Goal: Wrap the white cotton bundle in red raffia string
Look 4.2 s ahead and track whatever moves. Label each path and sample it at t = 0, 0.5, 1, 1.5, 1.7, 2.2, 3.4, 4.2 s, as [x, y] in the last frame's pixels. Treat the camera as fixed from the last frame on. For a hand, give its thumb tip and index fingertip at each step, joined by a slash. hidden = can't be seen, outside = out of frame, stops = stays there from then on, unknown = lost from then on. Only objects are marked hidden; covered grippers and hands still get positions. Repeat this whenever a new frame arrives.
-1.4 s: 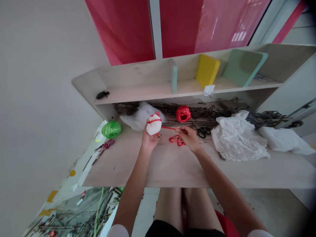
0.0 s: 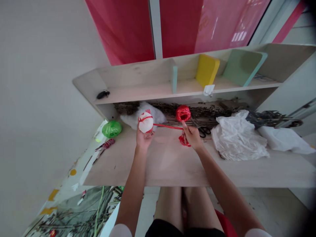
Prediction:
right hand: [182, 123]/[184, 136] [183, 126]/[183, 129] [186, 123]/[184, 125] [187, 123]/[186, 122] [183, 126]/[185, 121] [180, 129]/[181, 126] [178, 131]/[177, 127] [178, 128]/[179, 132]

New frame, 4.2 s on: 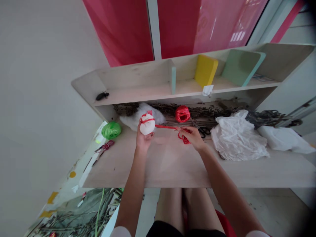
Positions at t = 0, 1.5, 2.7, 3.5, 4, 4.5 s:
white cotton bundle: [147, 124] [157, 126] [173, 130] [155, 126] stops
loose red raffia string: [184, 138] [186, 151] [183, 152] stops
left hand: [141, 122]/[145, 120] [152, 122]/[152, 125] [163, 126]/[162, 122] [151, 124]/[158, 121] stops
right hand: [178, 129]/[178, 133] [180, 125]/[183, 133] [174, 130]/[178, 137] [172, 132]/[171, 136] [173, 131]/[173, 137] [174, 130]/[174, 137]

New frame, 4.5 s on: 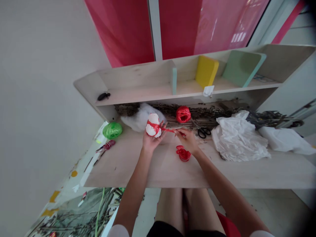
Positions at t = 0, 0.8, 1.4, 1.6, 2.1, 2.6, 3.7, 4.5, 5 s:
white cotton bundle: [154, 126] [159, 127] [166, 128] [165, 127] [164, 128] [168, 127] [162, 125] [162, 126] [165, 127]
left hand: [150, 124]/[158, 121] [153, 123]/[162, 121] [159, 123]/[163, 122] [158, 123]/[163, 122] [160, 124]/[159, 124] [172, 132]/[162, 123] [158, 125]/[165, 124] [158, 126]/[163, 124] [166, 130]/[165, 126]
right hand: [175, 130]/[175, 137] [174, 131]/[174, 136] [174, 131]/[175, 135] [174, 131]/[174, 135] [173, 131]/[173, 131] [175, 130]/[178, 130] [174, 130]/[173, 134] [175, 132]/[176, 137] [174, 131]/[178, 138]

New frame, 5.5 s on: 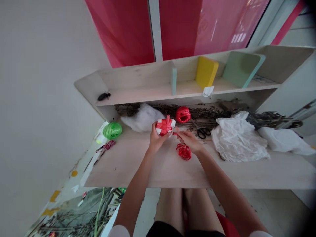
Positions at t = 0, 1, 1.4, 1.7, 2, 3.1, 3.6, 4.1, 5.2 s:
white cotton bundle: [165, 126] [166, 126] [177, 127] [174, 128] [172, 130] [161, 125] [165, 127] [164, 125] [173, 129]
left hand: [171, 133]/[160, 122] [171, 133]/[161, 122] [177, 141]/[174, 124] [166, 127]/[167, 122] [170, 130]/[171, 128] [156, 125]/[161, 123] [166, 128]/[162, 124] [169, 130]/[161, 122] [168, 129]/[169, 126]

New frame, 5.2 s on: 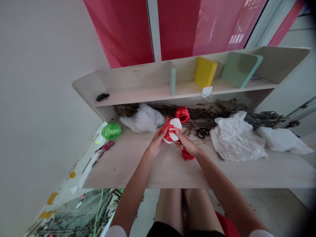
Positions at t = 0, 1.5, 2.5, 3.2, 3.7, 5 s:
white cotton bundle: [172, 130] [155, 124] [155, 124] [152, 124] [162, 127] [162, 128]
loose red raffia string: [187, 154] [187, 154] [189, 157] [190, 157] [190, 156] [193, 156]
left hand: [167, 129]/[169, 126] [151, 124]/[160, 122] [152, 125]/[160, 122] [149, 125]/[158, 122] [157, 125]/[163, 125] [160, 126]/[159, 122]
right hand: [175, 130]/[179, 142] [174, 130]/[174, 137] [173, 131]/[176, 137] [172, 135]/[173, 141] [174, 134]/[177, 140] [177, 128]/[177, 139]

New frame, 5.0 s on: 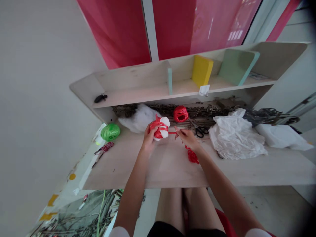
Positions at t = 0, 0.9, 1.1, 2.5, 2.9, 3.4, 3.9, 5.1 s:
white cotton bundle: [160, 128] [160, 128] [163, 130] [153, 125] [154, 125] [159, 128] [169, 130] [168, 130]
left hand: [158, 126]/[157, 122] [157, 126]/[157, 122] [165, 130]/[159, 122] [154, 125]/[152, 121] [154, 125]/[153, 121] [165, 131]/[155, 121] [175, 141]/[166, 123] [171, 139]/[165, 124]
right hand: [175, 128]/[176, 138] [172, 130]/[173, 137] [172, 131]/[174, 137] [174, 131]/[177, 132] [178, 125]/[179, 136] [178, 126]/[179, 137] [174, 129]/[176, 139] [168, 136]/[172, 141]

